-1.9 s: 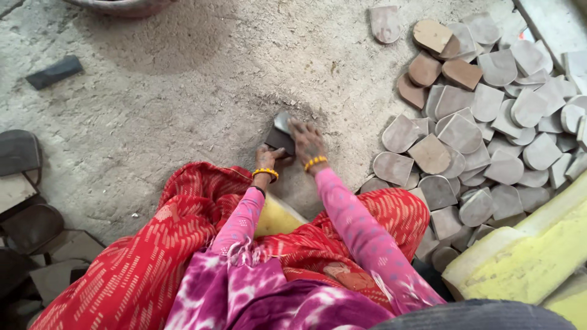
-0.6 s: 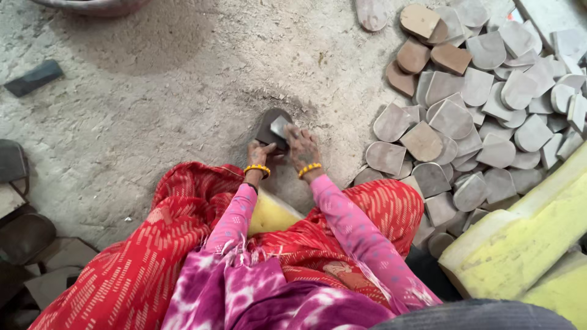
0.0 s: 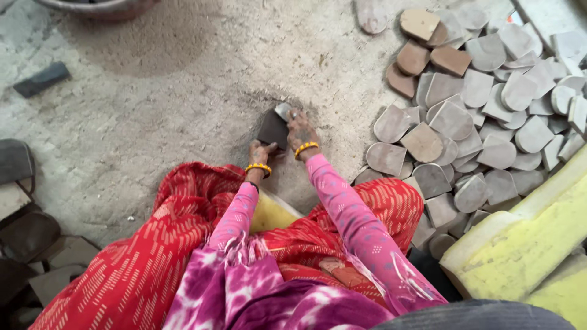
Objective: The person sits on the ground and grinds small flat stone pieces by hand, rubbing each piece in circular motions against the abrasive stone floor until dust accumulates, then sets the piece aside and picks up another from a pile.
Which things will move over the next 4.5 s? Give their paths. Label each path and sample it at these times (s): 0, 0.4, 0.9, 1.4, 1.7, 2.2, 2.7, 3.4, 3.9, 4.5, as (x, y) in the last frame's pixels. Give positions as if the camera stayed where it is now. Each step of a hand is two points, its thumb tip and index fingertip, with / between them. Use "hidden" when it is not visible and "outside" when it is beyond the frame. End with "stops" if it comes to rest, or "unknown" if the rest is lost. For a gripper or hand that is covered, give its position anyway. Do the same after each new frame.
small flat grey rubbing stone: (283, 112) (280, 111) (276, 110) (267, 113) (269, 108) (278, 107) (278, 126) (278, 105) (265, 119) (299, 126)
right hand: (290, 130)/(288, 114) (283, 126)/(280, 108) (282, 130)/(275, 105) (274, 128)/(268, 107) (275, 124)/(266, 106) (281, 131)/(276, 107) (287, 135)/(283, 110) (278, 119)/(271, 96) (277, 124)/(270, 101) (298, 129)/(300, 105)

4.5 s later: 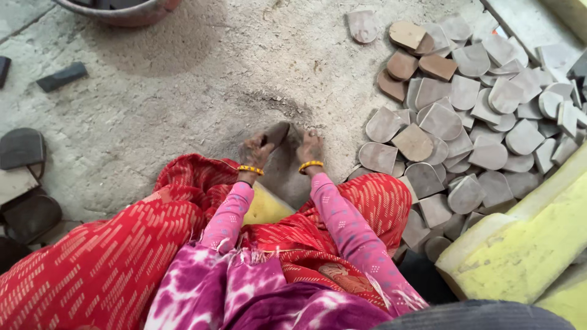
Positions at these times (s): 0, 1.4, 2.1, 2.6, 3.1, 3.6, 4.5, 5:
dark arch-shaped stone piece: (276, 135) (281, 143) (273, 147) (270, 151) (265, 150) stops
small flat grey rubbing stone: (297, 132) (292, 134) (281, 137) (277, 147) (276, 140) (273, 138) (257, 142) (269, 143)
left hand: (276, 140)/(268, 133) (282, 141)/(290, 124) (282, 146)/(288, 132) (266, 153)/(265, 150) (269, 152)/(270, 141) (269, 149)/(264, 136) (273, 146)/(273, 145) (270, 150)/(270, 138)
right hand: (296, 135)/(298, 112) (293, 153)/(287, 128) (293, 147)/(286, 123) (282, 155)/(279, 129) (277, 155)/(275, 127) (271, 147)/(265, 134) (271, 158)/(269, 127) (277, 157)/(268, 132)

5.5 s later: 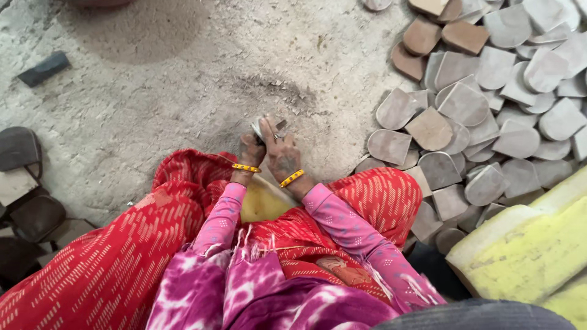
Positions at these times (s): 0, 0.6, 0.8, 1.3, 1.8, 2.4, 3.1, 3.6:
dark arch-shaped stone piece: (271, 131) (262, 130) (267, 129) (274, 127) (265, 133) (267, 131) (258, 129) (223, 87)
small flat grey rubbing stone: (258, 130) (273, 115) (257, 133) (290, 115) (272, 118) (255, 133) (281, 123) (316, 105)
left hand: (270, 132)/(270, 127) (271, 133)/(270, 121) (267, 130)/(269, 122) (279, 129)/(277, 113) (270, 136)/(269, 123) (269, 133)/(272, 128) (269, 133)/(263, 123) (218, 83)/(203, 76)
right hand: (279, 135)/(269, 108) (279, 136)/(273, 107) (276, 136)/(267, 110) (283, 124)/(274, 98) (275, 136)/(265, 109) (279, 139)/(265, 111) (294, 123)/(283, 100) (307, 104)/(315, 87)

